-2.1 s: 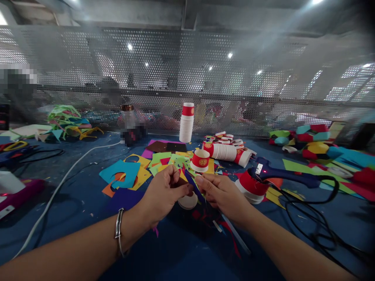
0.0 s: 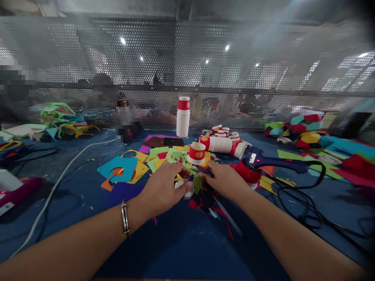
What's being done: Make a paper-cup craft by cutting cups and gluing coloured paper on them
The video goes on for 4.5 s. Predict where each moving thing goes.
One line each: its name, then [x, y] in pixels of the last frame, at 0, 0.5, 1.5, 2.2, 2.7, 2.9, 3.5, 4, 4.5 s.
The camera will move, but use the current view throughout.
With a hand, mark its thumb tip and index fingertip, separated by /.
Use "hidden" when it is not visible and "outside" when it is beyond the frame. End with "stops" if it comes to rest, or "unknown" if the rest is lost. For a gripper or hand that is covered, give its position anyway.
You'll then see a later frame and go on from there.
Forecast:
small thread snips: [202, 169] [202, 169] [203, 157] [191, 173] [192, 172] [192, 172] [193, 173] [198, 168] [199, 173]
dark blue paper strip: hidden hidden [178, 163] [182, 169] [185, 173] [186, 173] [186, 172] hidden hidden
white cut paper cup bottom: [185, 189] [177, 202] stops
left hand: [191, 183]/[191, 177] [182, 187]/[189, 180] [180, 169]/[184, 158] unknown
right hand: [202, 174]/[206, 173] [205, 175]/[209, 173] [204, 159]/[205, 168] [190, 172]/[198, 184] [190, 172]/[195, 184] [189, 173]/[196, 184] [190, 173]/[198, 185] [198, 169]/[210, 179] [200, 174]/[210, 178]

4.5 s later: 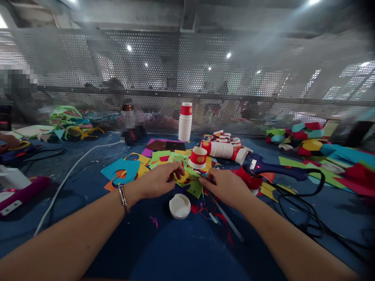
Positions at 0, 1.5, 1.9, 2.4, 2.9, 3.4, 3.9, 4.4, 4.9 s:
small thread snips: [200, 177] [200, 172] [197, 172] [196, 171] [192, 174] [190, 182] [190, 179] [200, 173] [202, 181]
white cut paper cup bottom: [180, 206] [183, 172] [188, 193] [184, 205] stops
left hand: [174, 182]/[184, 176] [190, 184]/[182, 168] [197, 208]/[183, 186] [169, 179]/[167, 178] [169, 187]/[170, 185] [168, 188]/[170, 186] [166, 186]/[172, 182] [167, 178]/[170, 179] [163, 172]/[166, 173]
right hand: [201, 178]/[211, 183] [201, 168]/[204, 176] [197, 174]/[201, 182] [197, 173]/[204, 182] [193, 176]/[197, 182] [188, 186]/[191, 187] [192, 182]/[197, 185] [204, 173]/[208, 178] [206, 183]/[210, 187]

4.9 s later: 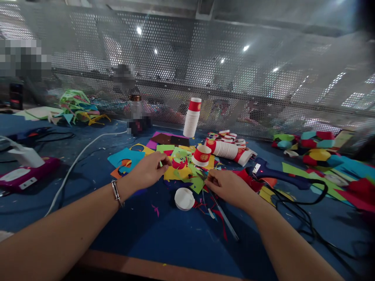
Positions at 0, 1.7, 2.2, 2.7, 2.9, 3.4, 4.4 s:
small thread snips: [204, 178] [203, 175] [205, 176] [203, 177] [204, 177] [215, 168] [206, 173]
right hand: [208, 181]/[211, 185] [206, 178]/[210, 185] [205, 179]/[210, 184] [206, 180]/[209, 184] [205, 179]/[209, 184] [213, 169]/[216, 176] [210, 172]/[215, 180]

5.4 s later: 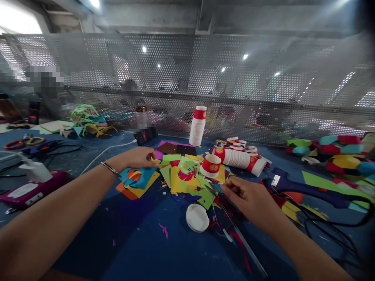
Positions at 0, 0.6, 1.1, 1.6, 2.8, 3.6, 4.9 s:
small thread snips: [217, 185] [216, 184] [219, 187] [216, 192] [224, 179] [209, 177] [214, 182]
black paper sheet: [186, 151] [186, 151] [191, 150] [191, 149] [186, 148] [183, 162] [191, 170]
left hand: [158, 166]/[153, 162] [186, 150]/[185, 145] [187, 150]/[186, 147] [187, 149]/[187, 145] [189, 143]/[191, 145] [181, 158]/[187, 156] [196, 173]/[201, 168]
right hand: [222, 186]/[229, 196] [220, 186]/[228, 195] [224, 189]/[230, 198] [224, 197]/[226, 204] [231, 188]/[235, 193] [213, 178]/[210, 180] [216, 181]/[218, 194]

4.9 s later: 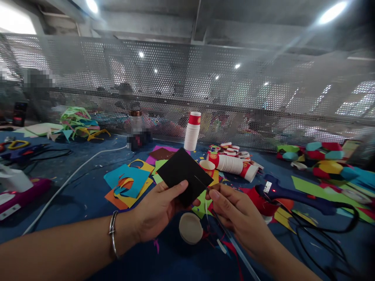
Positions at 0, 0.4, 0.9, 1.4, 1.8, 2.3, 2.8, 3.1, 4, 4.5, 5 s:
black paper sheet: [185, 177] [184, 180] [185, 182] [188, 187] [188, 191] [189, 191] [190, 195] [195, 201] [197, 214] [198, 216] [197, 218]
left hand: [190, 181]/[194, 176] [192, 185]/[196, 187] [195, 191]/[197, 189] [198, 196]/[202, 200] [187, 180]/[189, 180] [191, 185]/[190, 182] [191, 189]/[194, 187] [195, 193]/[197, 193] [199, 201]/[201, 200] stops
right hand: [210, 190]/[211, 203] [209, 191]/[211, 206] [209, 192]/[210, 207] [208, 193]/[209, 208] [208, 194]/[203, 204] [208, 194]/[198, 198] [206, 195]/[196, 192] [206, 194]/[197, 190] [206, 197]/[205, 206] stops

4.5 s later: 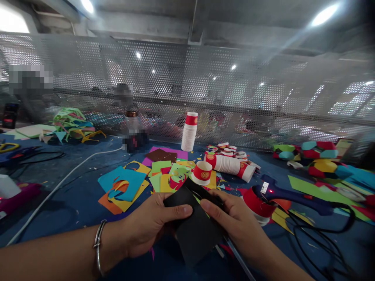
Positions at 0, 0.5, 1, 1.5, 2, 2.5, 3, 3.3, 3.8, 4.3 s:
small thread snips: hidden hidden hidden [208, 194] [206, 190] [213, 185] [208, 185] [204, 186] [201, 185] [198, 196]
black paper sheet: [194, 221] [193, 222] [194, 222] [176, 196] [173, 223] [156, 190] [146, 184] stops
black paper strip: hidden hidden hidden [193, 179] [194, 204] [210, 213] [201, 212] [197, 216] [176, 197] [179, 200]
left hand: [195, 207]/[199, 205] [194, 207]/[197, 205] [196, 208]/[197, 204] [180, 183]/[181, 182] [184, 198]/[187, 196] [164, 176]/[162, 182] [189, 202]/[184, 181] [197, 222]/[192, 190] [178, 197]/[184, 176] [177, 200]/[186, 176]
right hand: [201, 200]/[200, 209] [200, 200]/[199, 208] [201, 199]/[197, 204] [202, 195]/[206, 205] [204, 194]/[204, 197] [207, 193]/[210, 199] [202, 191]/[210, 203] [198, 193]/[205, 203] [206, 187]/[206, 203] [201, 193]/[203, 212]

